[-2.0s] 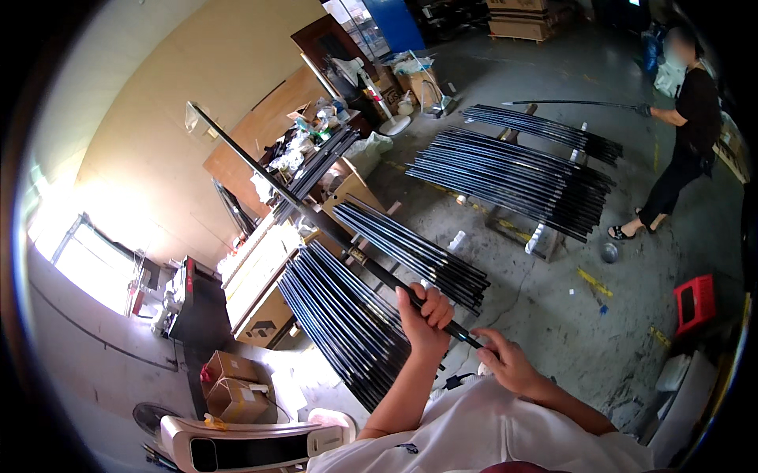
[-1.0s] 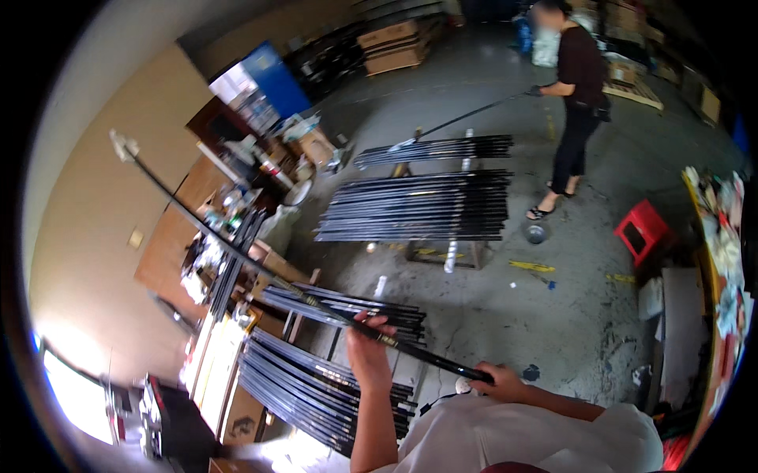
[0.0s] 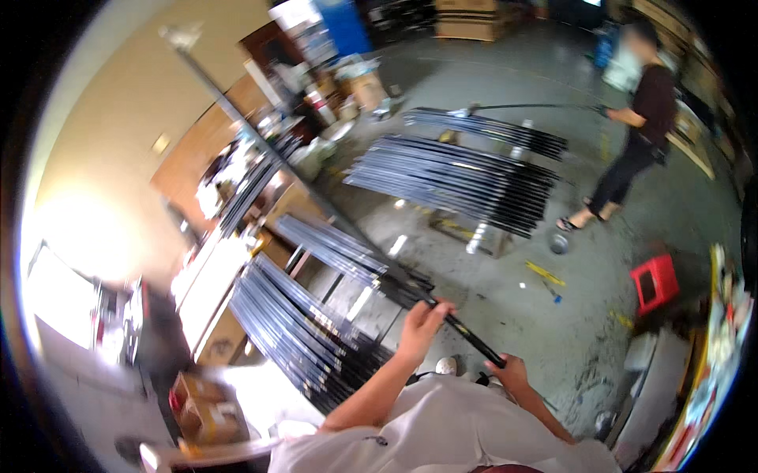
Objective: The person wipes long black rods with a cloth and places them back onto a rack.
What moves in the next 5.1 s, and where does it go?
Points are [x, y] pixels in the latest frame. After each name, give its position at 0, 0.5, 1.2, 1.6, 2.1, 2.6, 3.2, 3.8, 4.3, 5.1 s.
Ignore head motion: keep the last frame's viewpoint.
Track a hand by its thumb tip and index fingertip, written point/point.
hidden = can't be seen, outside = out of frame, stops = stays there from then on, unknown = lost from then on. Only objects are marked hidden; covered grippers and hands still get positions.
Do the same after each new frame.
long black rod: [332, 213] [365, 246] [334, 241] [305, 265] [372, 234] [299, 220] [324, 221] [307, 201] [241, 278] [314, 334]
thin black stick with blue tip: [541, 397] [219, 102] [205, 121] [150, 119] [217, 79] [515, 380] [461, 348] [473, 340] [490, 312] [520, 320]
white cloth: [180, 35] [200, 89] [165, 93] [106, 85] [101, 129] [450, 373] [407, 326] [353, 269] [324, 344] [394, 381]
left hand: [440, 307]/[445, 302] [277, 187]/[293, 180] [160, 93]/[158, 89] [109, 88]/[104, 89] [96, 124]/[105, 115] [464, 354]/[462, 332] [407, 287]/[409, 287] [343, 219]/[349, 220] [303, 314]/[311, 320] [382, 367]/[368, 369]
right hand: [486, 365]/[496, 365] [527, 390]/[532, 391] [540, 399]/[542, 402] [540, 409]/[543, 413] [518, 394]/[524, 396] [459, 355]/[465, 347] [468, 366]/[474, 359] [479, 354]/[482, 356] [498, 336]/[501, 345] [512, 342]/[515, 353]

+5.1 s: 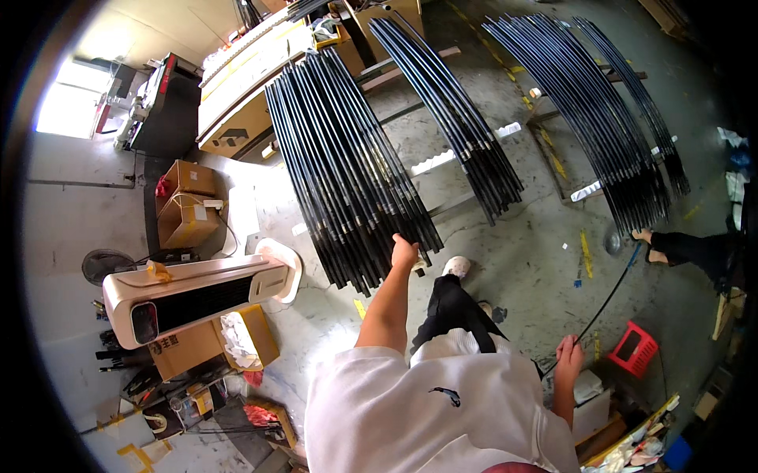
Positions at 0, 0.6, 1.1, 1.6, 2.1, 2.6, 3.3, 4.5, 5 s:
thin black stick with blue tip: [589, 325] [576, 329] [598, 301] [631, 306] [643, 324] [643, 320] [669, 326] [612, 300] [617, 292]
white cloth: [418, 265] [419, 252] [556, 281] [600, 325] [608, 338] [600, 346] [623, 353] [687, 176] [672, 299]
left hand: [415, 243]/[398, 236] [418, 236]/[413, 231] [559, 266]/[572, 261] [597, 308]/[621, 303] [587, 325]/[608, 304] [602, 326]/[611, 319] [602, 346]/[599, 338] [719, 155]/[713, 146] [691, 274]/[696, 263]
right hand: [569, 338]/[562, 347] [559, 342]/[553, 350] [589, 322]/[593, 314] [614, 331]/[620, 323] [627, 342]/[632, 331] [625, 347]/[628, 335] [646, 352]/[646, 345] [599, 339]/[592, 329] [608, 325]/[599, 315]

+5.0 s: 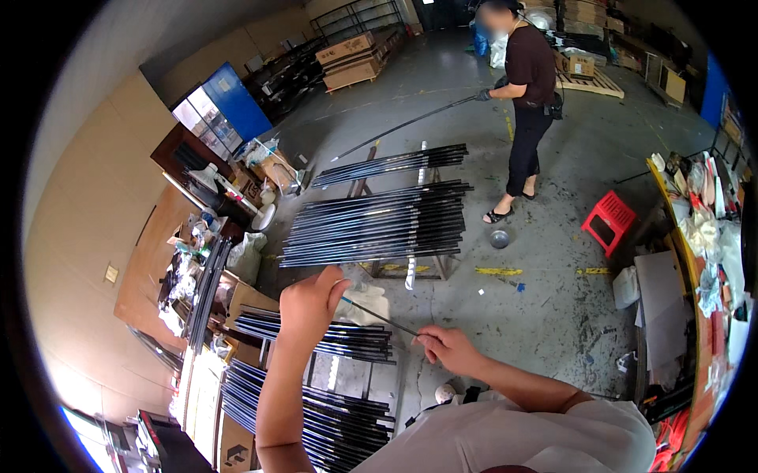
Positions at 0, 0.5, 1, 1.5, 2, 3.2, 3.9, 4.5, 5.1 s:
thin black stick with blue tip: [397, 325] [400, 320] [412, 323] [413, 333] [428, 344] [429, 368] [457, 353] [457, 392] hidden
white cloth: [364, 303] [358, 299] [366, 317] [340, 315] [350, 322] [407, 361] [427, 339] [431, 327] [450, 326]
left hand: [346, 283]/[336, 280] [326, 277]/[316, 276] [358, 293]/[346, 288] [375, 310]/[366, 309] [398, 332]/[390, 333] [371, 327]/[377, 332] [415, 399]/[411, 389] [387, 367]/[389, 367] [404, 364]/[401, 371]
right hand: [422, 339]/[416, 342] [428, 337]/[424, 340] [435, 337]/[432, 343] [436, 346]/[433, 352] [441, 352]/[439, 360] [443, 371]/[438, 348] [446, 353]/[433, 338] [442, 349]/[435, 333] [448, 345]/[447, 343]

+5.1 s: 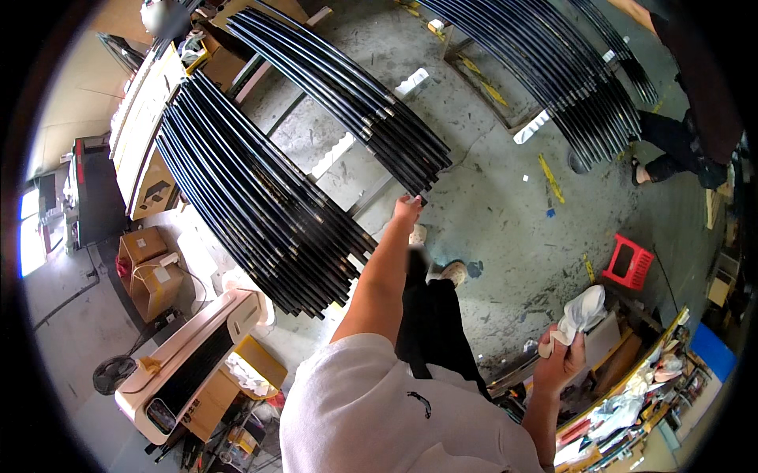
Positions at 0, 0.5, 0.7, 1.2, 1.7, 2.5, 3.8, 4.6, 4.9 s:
thin black stick with blue tip: hidden hidden hidden hidden [563, 418] hidden [498, 398] [521, 453] [507, 437]
white cloth: [577, 317] [575, 321] [559, 325] [561, 358] [560, 403] [547, 426] hidden hidden hidden
long black rod: [332, 118] [327, 115] [322, 127] [265, 204] hidden hidden hidden hidden hidden
left hand: [420, 197]/[407, 196] [414, 191]/[411, 193] [406, 208]/[405, 207] [420, 298]/[413, 260] outside/[657, 468] [588, 469]/[606, 459] outside unknown
right hand: [556, 332]/[555, 325] [561, 340]/[565, 324] [554, 344]/[560, 326] [556, 381]/[568, 366] [553, 415]/[566, 404] [546, 427]/[563, 417] [510, 414]/[501, 404] [524, 459]/[516, 447] [516, 443]/[509, 432]

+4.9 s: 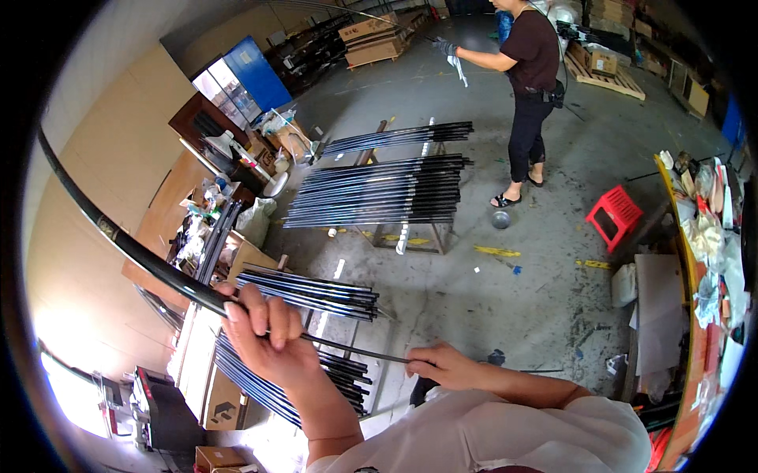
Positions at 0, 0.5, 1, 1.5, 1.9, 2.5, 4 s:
thin black stick with blue tip: [379, 356] [403, 363] [394, 380] [352, 386] [367, 362] [420, 346] hidden
long black rod: [118, 236] [83, 271] [79, 271] [69, 275] [94, 244] [160, 179] [649, 249]
left hand: [228, 311]/[232, 288] [166, 326]/[177, 301] [163, 343]/[179, 317] [125, 334]/[142, 292] [167, 319]/[194, 281] [324, 323]/[353, 294] [566, 343]/[565, 319]
right hand: [410, 367]/[410, 369] [441, 367]/[443, 367] [421, 382]/[424, 384] [380, 390]/[383, 389] [392, 370]/[393, 370] [435, 356]/[429, 358] unknown

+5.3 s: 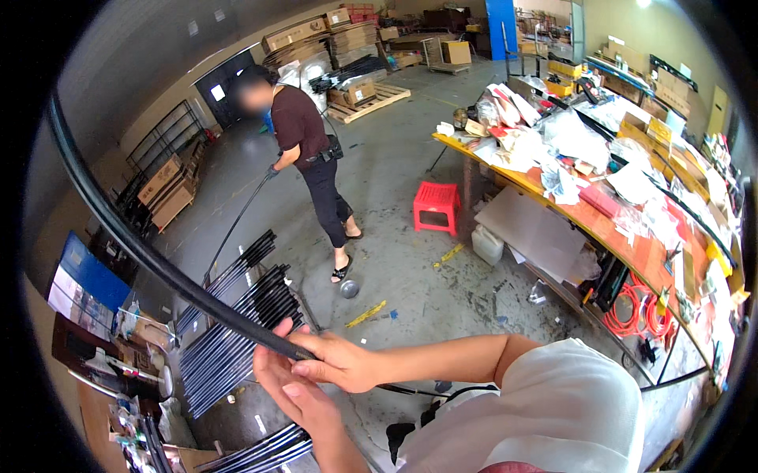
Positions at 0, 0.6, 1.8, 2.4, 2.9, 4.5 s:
thin black stick with blue tip: [409, 391] [412, 402] [382, 427] [380, 436] [100, 286] hidden
long black rod: [148, 258] [160, 272] [110, 347] [90, 323] [240, 371] [263, 434]
left hand: [285, 386]/[263, 335] [285, 365]/[270, 329] [252, 426]/[264, 411] [303, 407]/[289, 390] [255, 442]/[240, 417] unknown
right hand: [299, 370]/[286, 356] [345, 390]/[328, 368] [346, 421]/[335, 413] [214, 408]/[208, 414] [353, 417]/[356, 422] [369, 434]/[365, 431]

